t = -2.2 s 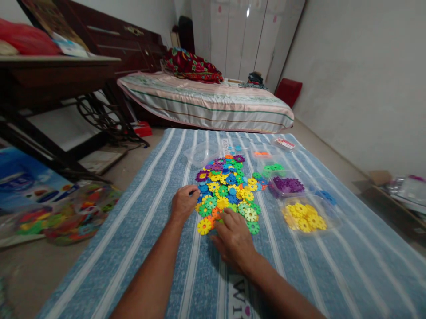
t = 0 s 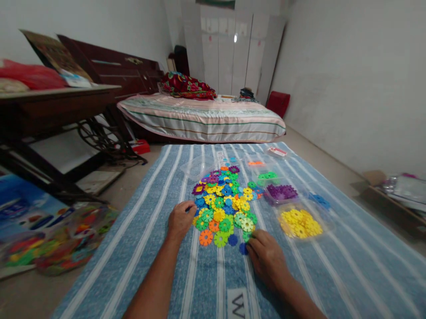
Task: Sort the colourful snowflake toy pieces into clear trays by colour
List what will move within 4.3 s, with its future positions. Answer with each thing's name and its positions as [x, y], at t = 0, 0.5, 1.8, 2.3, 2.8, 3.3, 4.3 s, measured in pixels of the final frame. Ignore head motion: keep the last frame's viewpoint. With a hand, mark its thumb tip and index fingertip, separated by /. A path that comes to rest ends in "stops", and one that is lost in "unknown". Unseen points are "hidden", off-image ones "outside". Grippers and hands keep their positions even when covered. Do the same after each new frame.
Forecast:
orange snowflake piece: [206, 237] [206, 237] [220, 216] [258, 152] hidden hidden hidden
orange snowflake piece: [214, 226] [214, 226] [214, 226] [214, 226] [214, 226] [213, 227] [224, 190]
left hand: [194, 207]/[197, 208] [193, 209]/[195, 210] [216, 209]/[209, 216] [246, 152]/[244, 151] [229, 199]/[228, 204] [212, 227]/[210, 234] [228, 186]/[218, 192]
right hand: [251, 244]/[249, 251] [244, 233]/[246, 242] [237, 226]/[238, 231] [235, 226]/[236, 229] [241, 225]/[243, 233] [242, 226]/[243, 235] [239, 225]/[240, 231]

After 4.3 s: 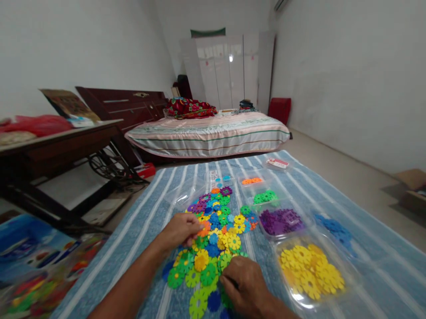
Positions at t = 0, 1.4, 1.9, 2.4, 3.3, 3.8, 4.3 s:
yellow snowflake piece: [201, 260] [204, 259] [272, 238] hidden hidden hidden hidden
yellow snowflake piece: hidden hidden hidden [205, 260] [206, 260] [215, 241] [217, 256]
left hand: [209, 224]/[197, 231] [201, 269]/[197, 276] [259, 247]/[259, 241] [200, 262]/[201, 258] [205, 270]/[206, 264] [217, 246]/[211, 260] [215, 253]/[215, 257]

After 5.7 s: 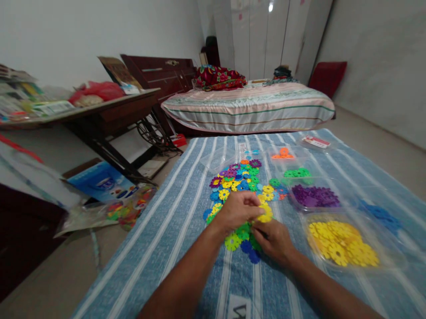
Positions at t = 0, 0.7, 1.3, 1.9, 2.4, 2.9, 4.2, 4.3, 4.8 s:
green snowflake piece: hidden [213, 223] [215, 220] [228, 208] hidden hidden hidden hidden hidden
left hand: [262, 214]/[259, 211] [208, 215]/[208, 217] [218, 223]/[216, 218] [228, 207]/[225, 211] [259, 171]/[256, 173] [211, 225]/[208, 224] [257, 183]/[253, 186] [246, 194]/[243, 197] [233, 236]/[232, 237]
right hand: [255, 229]/[253, 235] [255, 230]/[255, 238] [254, 230]/[256, 238] [253, 228]/[255, 236] [254, 228]/[256, 237] [254, 229]/[257, 239] [255, 226]/[255, 234] [257, 225]/[256, 233] [262, 221]/[261, 227]

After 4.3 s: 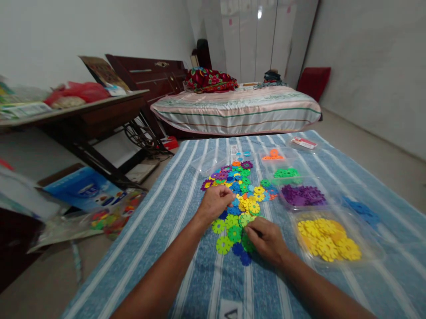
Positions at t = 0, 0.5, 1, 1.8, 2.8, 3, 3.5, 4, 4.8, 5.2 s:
green snowflake piece: hidden hidden hidden hidden [215, 214] [215, 214] [214, 219] [213, 212] [217, 203] [266, 166]
left hand: [236, 198]/[233, 200] [225, 240]/[223, 242] [236, 239]/[236, 234] [265, 168]/[261, 168] [213, 219]/[210, 216] [212, 219]/[210, 217] [208, 220]/[209, 219] [207, 214]/[212, 211] [214, 203]/[213, 197] [258, 164]/[256, 160]
right hand: [248, 228]/[248, 237] [253, 223]/[252, 230] [256, 218]/[255, 225] [257, 214]/[255, 221] [256, 217]/[256, 224] [255, 216]/[256, 225] [256, 216]/[256, 224] [256, 217]/[255, 224] stops

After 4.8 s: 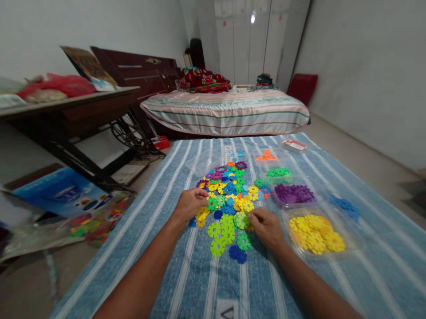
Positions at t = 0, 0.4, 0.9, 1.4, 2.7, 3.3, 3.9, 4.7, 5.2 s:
green snowflake piece: [212, 203] [261, 166] hidden hidden hidden hidden hidden hidden hidden
yellow snowflake piece: [203, 214] [203, 214] [203, 214] [204, 213] hidden [206, 211] [270, 211] hidden hidden
left hand: [209, 203]/[209, 198] [253, 164]/[251, 160] [208, 194]/[208, 198] [203, 217]/[200, 215] [223, 199]/[222, 204] [205, 213]/[202, 212] [270, 208]/[266, 209] [201, 226]/[202, 225] [209, 220]/[204, 223]

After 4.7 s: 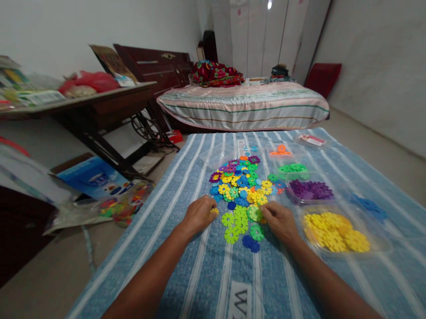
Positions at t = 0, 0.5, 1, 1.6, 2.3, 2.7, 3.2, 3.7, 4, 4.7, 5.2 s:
clear plastic tray: [216, 158] [216, 158] [216, 158] [216, 160] [193, 180] [193, 193] stops
dark blue snowflake piece: [248, 241] [248, 241] [248, 241] [248, 241] [248, 241] [248, 241] [248, 241] hidden hidden hidden [195, 202]
left hand: [214, 213]/[215, 213] [222, 208]/[218, 210] [287, 191]/[283, 192] [214, 169]/[215, 161] [188, 189]/[188, 188] [192, 215]/[194, 212] [193, 218]/[197, 213] [258, 251]/[254, 244] [260, 255]/[256, 245] [231, 223]/[233, 230] [193, 201]/[193, 205]
right hand: [262, 208]/[261, 215] [262, 207]/[260, 215] [263, 209]/[261, 216] [261, 208]/[260, 217] [260, 208]/[260, 216] [261, 208]/[261, 216] [262, 208]/[262, 213] [265, 199]/[267, 209] [259, 192]/[265, 202] stops

